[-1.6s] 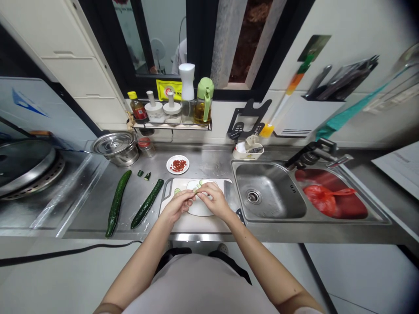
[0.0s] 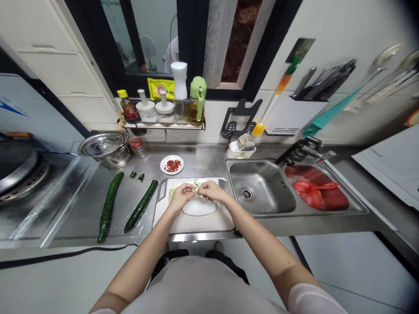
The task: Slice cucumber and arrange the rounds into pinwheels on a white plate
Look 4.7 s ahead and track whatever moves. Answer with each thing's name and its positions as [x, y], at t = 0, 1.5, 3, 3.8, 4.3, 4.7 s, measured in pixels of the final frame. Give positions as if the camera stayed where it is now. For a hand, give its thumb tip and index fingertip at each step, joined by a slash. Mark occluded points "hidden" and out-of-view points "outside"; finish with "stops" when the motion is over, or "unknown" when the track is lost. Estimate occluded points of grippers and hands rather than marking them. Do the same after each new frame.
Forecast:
thin cucumber slice: [197, 189] [210, 193] stops
left hand: [197, 192]/[194, 188] [207, 195]/[207, 194] [208, 193]/[207, 194] [183, 209]/[182, 211] [170, 201]/[167, 201] [171, 200]/[170, 200]
right hand: [198, 193]/[200, 194] [212, 191]/[211, 191] [214, 195]/[215, 196] [224, 194]/[223, 196] [223, 197]/[223, 199] [219, 201]/[218, 203]

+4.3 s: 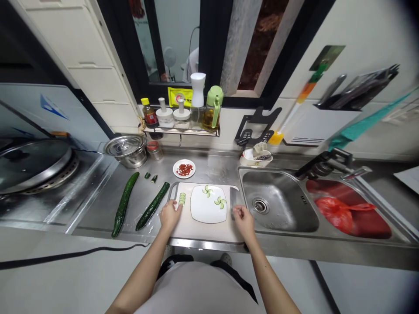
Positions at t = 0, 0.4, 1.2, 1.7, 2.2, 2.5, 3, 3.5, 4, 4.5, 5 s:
thin cucumber slice: [181, 202] [182, 203] [200, 203] [203, 199] [202, 195] [203, 195] [205, 200] [206, 211] stops
left hand: [180, 205]/[177, 204] [181, 204]/[180, 204] [199, 198]/[196, 199] [203, 197]/[200, 201] [203, 196]/[200, 198] [204, 197]/[201, 198] [206, 199]/[203, 199] [206, 213]/[203, 213] [204, 212]/[203, 214] [203, 211]/[202, 212] [204, 211]/[205, 211]
right hand: [234, 208]/[233, 209] [229, 211]/[228, 213] [203, 200]/[202, 202] [205, 200]/[202, 199] [204, 199]/[202, 200] [205, 200]/[204, 202] [207, 201]/[206, 205] [210, 215]/[208, 217] [209, 213]/[209, 215] [209, 214]/[208, 214] [208, 217]/[207, 217]

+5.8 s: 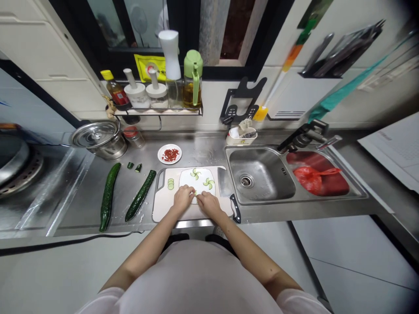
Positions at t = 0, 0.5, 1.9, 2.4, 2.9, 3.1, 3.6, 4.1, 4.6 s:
thin cucumber slice: [171, 186] [171, 186] [170, 185] [188, 184] [190, 182] [190, 183] [190, 180] [193, 181] [192, 184]
left hand: [194, 193]/[195, 193] [194, 193]/[194, 193] [173, 186]/[172, 184] [191, 185]/[187, 181] [188, 180]/[192, 187] [190, 182]/[189, 183] [191, 182]/[186, 179] [193, 184]/[190, 179] [192, 186]/[190, 180]
right hand: [198, 198]/[198, 199] [198, 198]/[198, 198] [208, 192]/[204, 191] [192, 183]/[190, 183] [194, 181]/[192, 184] [194, 182]/[193, 185] [191, 183]/[193, 185] [193, 184]/[194, 186] [194, 186]/[196, 186]

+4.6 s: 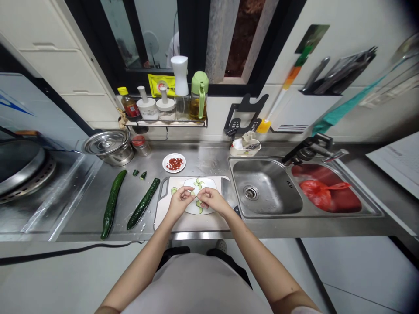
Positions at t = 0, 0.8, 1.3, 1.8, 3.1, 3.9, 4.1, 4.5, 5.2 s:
thin cucumber slice: [196, 194] [198, 205] stops
thin cucumber slice: [174, 191] [174, 191] [174, 191] [174, 191] [174, 191] [174, 191] [175, 191] [184, 190] [191, 182]
left hand: [195, 196]/[193, 190] [194, 206]/[195, 207] [194, 206]/[195, 208] [194, 204]/[195, 204] [196, 202]/[194, 203] [174, 193]/[172, 192] [174, 193]/[173, 192] [185, 189]/[182, 188] [185, 176]/[190, 188]
right hand: [197, 196]/[199, 196] [202, 203]/[200, 205] [203, 203]/[201, 205] [206, 201]/[206, 201] [211, 201]/[211, 204] [218, 201]/[217, 204] [220, 200]/[219, 203] [209, 190]/[209, 194] [194, 180]/[193, 182]

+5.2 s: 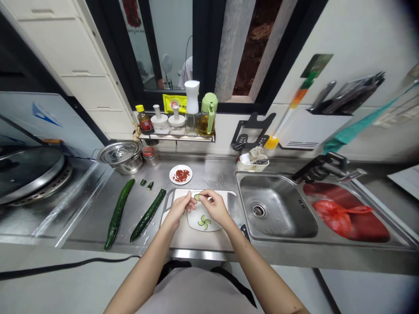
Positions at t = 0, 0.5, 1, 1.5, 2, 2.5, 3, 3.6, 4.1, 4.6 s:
thin cucumber slice: [197, 197] [198, 197] [197, 195] [198, 196] [195, 199] [193, 204] stops
left hand: [191, 190]/[195, 202] [196, 193]/[198, 202] [198, 196]/[195, 199] [198, 195]/[196, 197] [196, 198]/[193, 198] [191, 204]/[190, 204] stops
right hand: [200, 195]/[198, 197] [201, 198]/[196, 197] [199, 199]/[198, 200] [200, 198]/[200, 202] [197, 200]/[198, 204] [194, 206]/[195, 209] [195, 205]/[194, 207] [194, 209]/[192, 208] stops

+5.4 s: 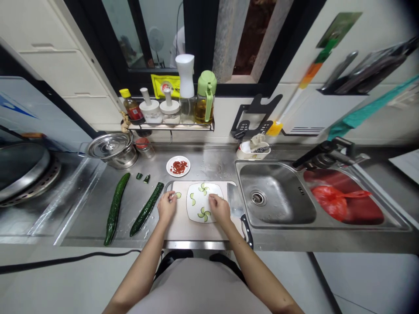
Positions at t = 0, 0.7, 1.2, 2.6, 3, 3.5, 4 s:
thin cucumber slice: [178, 194] [178, 194] hidden [200, 188] [198, 185] [197, 184] [197, 187]
right hand: [211, 197]/[208, 195] [233, 205]/[231, 203] [229, 203]/[226, 201] [204, 190]/[199, 188] [202, 189]/[199, 186] [199, 186]/[200, 190] [199, 184]/[200, 190]

